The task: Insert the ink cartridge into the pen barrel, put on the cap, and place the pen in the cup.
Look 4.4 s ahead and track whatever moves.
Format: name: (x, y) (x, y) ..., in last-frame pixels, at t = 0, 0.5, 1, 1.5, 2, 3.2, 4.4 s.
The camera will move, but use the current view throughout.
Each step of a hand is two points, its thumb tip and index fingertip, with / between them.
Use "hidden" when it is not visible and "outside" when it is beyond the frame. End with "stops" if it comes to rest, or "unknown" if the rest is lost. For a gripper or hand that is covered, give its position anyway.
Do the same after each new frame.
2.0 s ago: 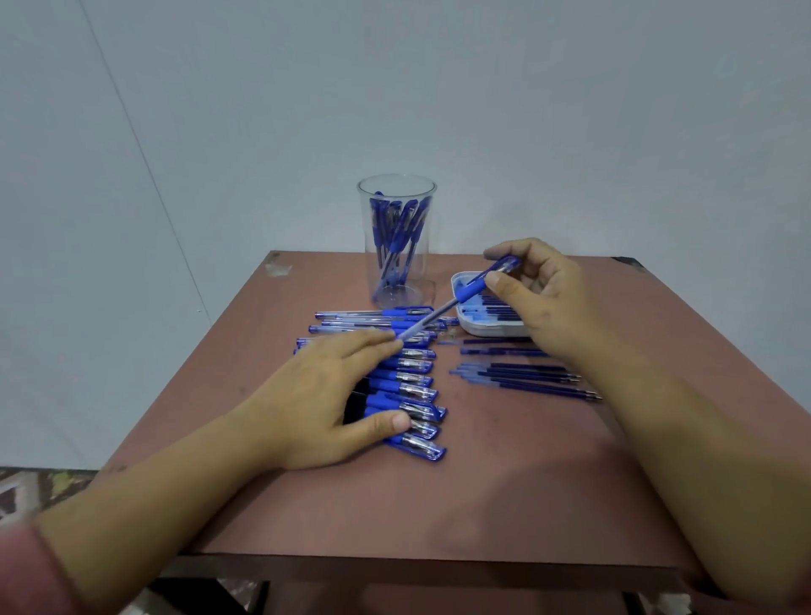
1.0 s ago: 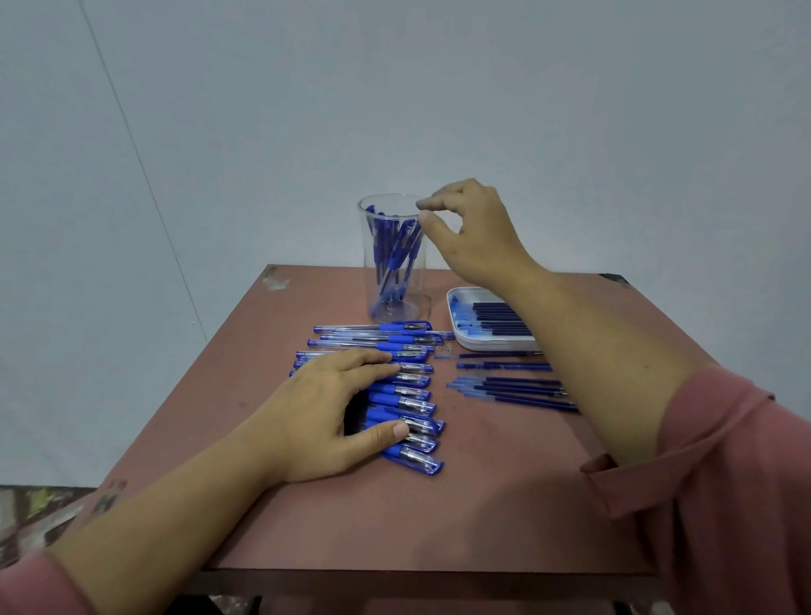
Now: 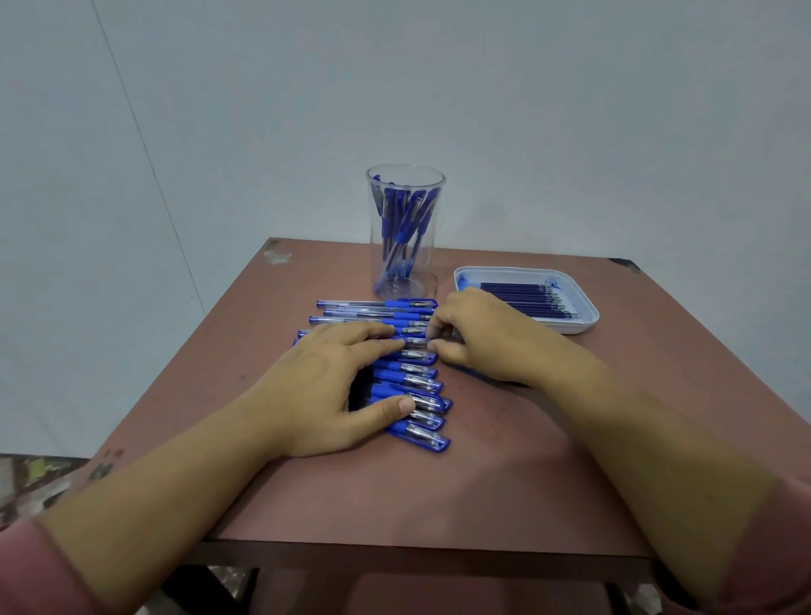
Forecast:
blue gel pen: (378, 342) (410, 319) (406, 320) (384, 328) (384, 324) (395, 331) (394, 332)
clear pen cap with blue clip: (419, 344) (468, 312) (456, 321) (465, 325) (477, 385) (477, 399) (477, 399)
silver pen tip cone: hidden hidden hidden (433, 323) (430, 317) (447, 333) (445, 331)
left hand: (412, 400)/(409, 336) (437, 328)/(447, 306) (433, 332)/(446, 317) (410, 330)/(436, 314) (395, 333)/(416, 309) (419, 336)/(435, 319) (420, 334)/(435, 318)
right hand: (427, 343)/(429, 340) (477, 320)/(474, 309) (456, 326)/(444, 318) (473, 329)/(466, 322) (485, 392)/(481, 381) (444, 340)/(442, 328) (444, 328)/(444, 344)

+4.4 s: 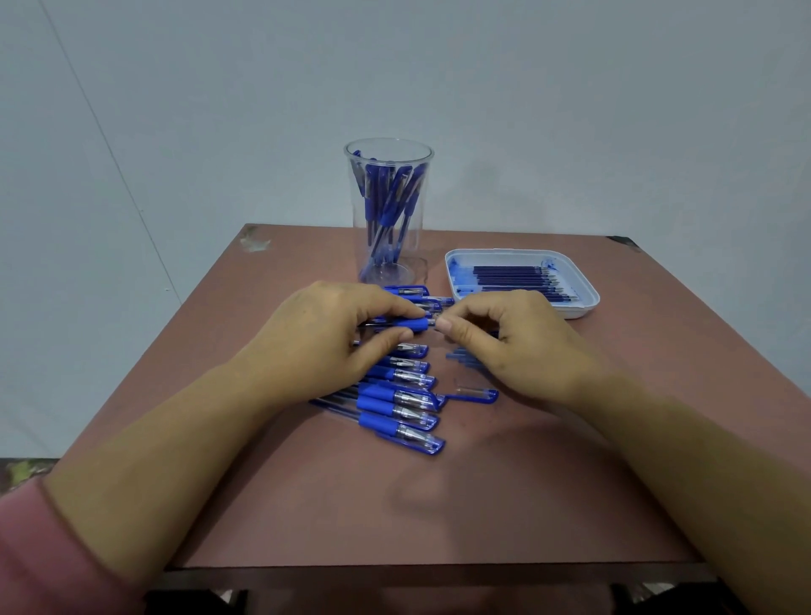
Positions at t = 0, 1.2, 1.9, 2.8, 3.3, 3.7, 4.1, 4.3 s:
silver pen tip cone: (437, 322) (451, 370) stops
blue ink cartridge: hidden (413, 323) (452, 325) (492, 337) (510, 335) stops
blue ink cartridge: hidden hidden hidden hidden hidden hidden (516, 290) (519, 270)
right hand: (436, 319)/(436, 335) (442, 327)/(443, 324) (463, 334)/(454, 317) (476, 339)/(468, 333) (516, 289)/(506, 273) (508, 296)/(495, 276) (504, 290)/(503, 287) (497, 273)/(494, 270)

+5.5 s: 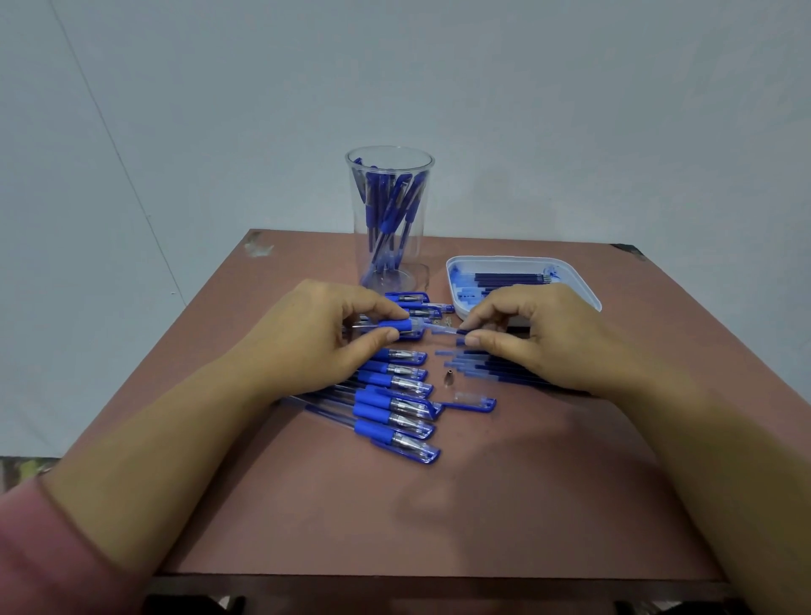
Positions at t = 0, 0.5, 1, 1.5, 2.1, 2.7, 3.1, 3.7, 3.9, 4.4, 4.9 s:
silver pen tip cone: (449, 378) (449, 378) (449, 378) (449, 378) (463, 321) (439, 328) (438, 325) (439, 325) (437, 326) (435, 326) (422, 315)
blue ink cartridge: (479, 334) (465, 330) (433, 330) (389, 326) (389, 323) hidden hidden hidden hidden hidden hidden
left hand: (396, 330)/(407, 314) (405, 335)/(418, 318) (411, 336)/(422, 317) (405, 332)/(416, 313) (405, 330)/(415, 312) (412, 335)/(425, 309) (411, 332)/(424, 312) (412, 332)/(425, 314) (411, 333)/(425, 315) (411, 332)/(424, 315) (394, 323)/(403, 307)
right hand: (465, 340)/(459, 332) (462, 338)/(459, 329) (454, 341)/(442, 325) (453, 357)/(453, 346) (464, 331)/(461, 320) (438, 333)/(434, 331) (437, 334)/(428, 314) (439, 331)/(437, 322) (436, 327)/(439, 330) (433, 329)/(435, 330) (459, 408)/(457, 392)

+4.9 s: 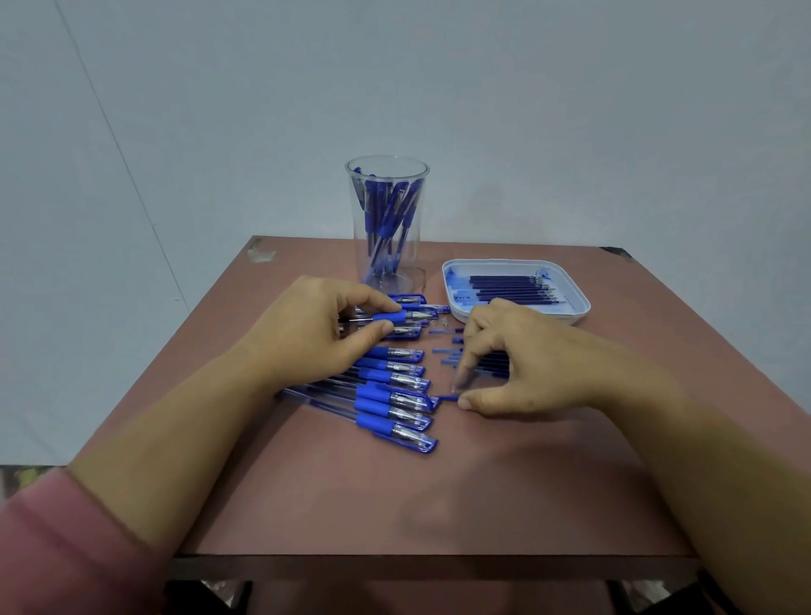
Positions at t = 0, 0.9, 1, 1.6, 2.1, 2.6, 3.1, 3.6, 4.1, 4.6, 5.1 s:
blue gel pen: (362, 318) (384, 330) (385, 324) (444, 252) (447, 124) (388, 223) hidden hidden hidden hidden hidden
clear pen cap with blue clip: (464, 397) (450, 328) (451, 320) (501, 232) (496, 109) hidden hidden hidden hidden hidden hidden
blue gel pen: hidden hidden hidden (350, 333) (350, 333) (350, 333) (350, 333) (366, 328) (393, 320) (379, 326) (372, 325)
clear pen cap with blue clip: hidden hidden hidden (405, 333) (405, 333) (405, 333) (405, 333) (412, 327) (458, 316) (436, 323) (456, 360)
left hand: (392, 322)/(401, 307) (409, 335)/(419, 323) (412, 331)/(423, 318) (401, 396)/(391, 340) (399, 394)/(393, 338) (398, 392)/(392, 337) (400, 390)/(393, 338) (393, 381)/(383, 327) (431, 330)/(440, 304) (417, 324)/(431, 310) (403, 333)/(410, 314)
right hand: (455, 401)/(453, 387) (433, 332)/(431, 321) (433, 325)/(433, 315) (483, 236)/(486, 222) (487, 111)/(519, 91) (414, 163)/(405, 178) (414, 330)/(407, 311) (412, 326)/(415, 320) (455, 320)/(456, 312) (438, 315)/(429, 314) (459, 355)/(457, 353)

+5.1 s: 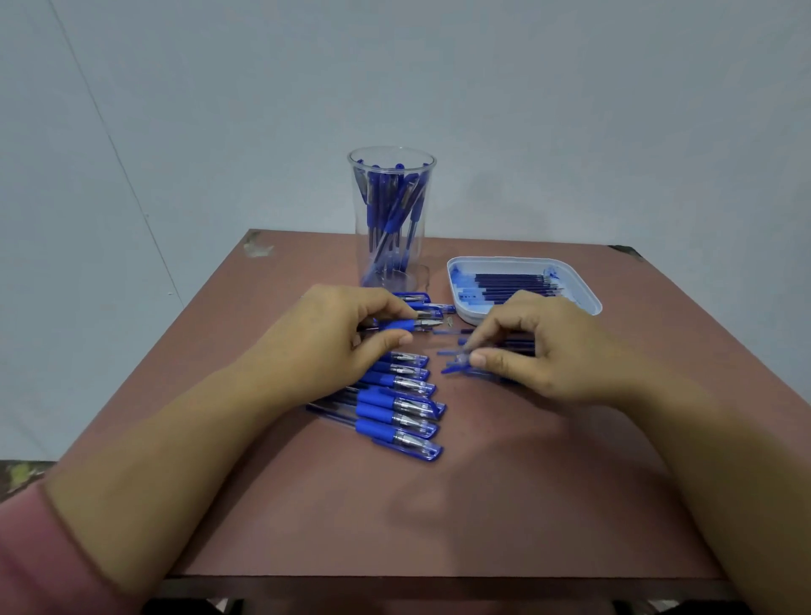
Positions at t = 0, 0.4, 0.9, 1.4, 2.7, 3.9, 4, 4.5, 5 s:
clear pen cap with blue clip: (464, 364) (471, 393) stops
silver pen tip cone: (430, 323) (441, 326) (444, 332) (440, 323) (450, 320) (447, 378) stops
blue ink cartridge: hidden hidden hidden hidden hidden (454, 323) (462, 326) (474, 330) (499, 332)
left hand: (407, 334)/(415, 314) (412, 333)/(431, 302) (417, 340)/(435, 314) (410, 319)/(427, 301) (413, 323)/(422, 304) (407, 324)/(417, 304) (408, 326)/(421, 308) (412, 327)/(422, 310) (393, 318)/(406, 297)
right hand: (467, 359)/(466, 357) (463, 360)/(468, 352) (441, 341)/(438, 330) (436, 335)/(437, 314) (449, 321)/(442, 313) (479, 329)/(479, 325) (467, 336)/(464, 316) (460, 339)/(453, 321) (495, 332)/(491, 328)

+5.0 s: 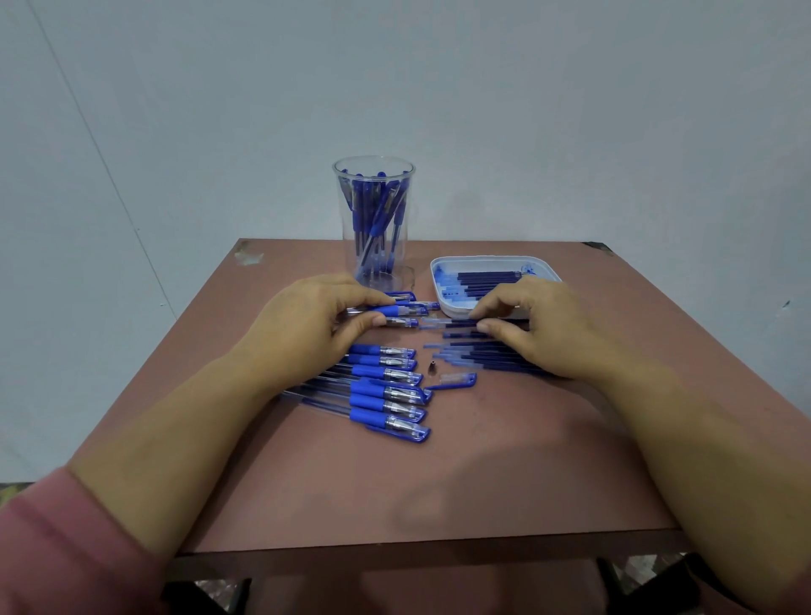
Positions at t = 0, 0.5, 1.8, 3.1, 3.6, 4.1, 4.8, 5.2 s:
silver pen tip cone: (432, 368) (432, 368) (432, 368) (432, 368) (432, 368) (432, 368) (432, 360) (437, 306)
blue ink cartridge: hidden hidden (491, 272) (465, 313) (457, 314) (420, 315) (380, 310) (379, 309)
right hand: (476, 324)/(471, 320) (484, 313)/(474, 305) (472, 274)/(465, 269) (452, 319)/(448, 308) (458, 323)/(459, 310) (445, 320)/(439, 313) (426, 356)/(426, 354) (442, 313)/(436, 301)

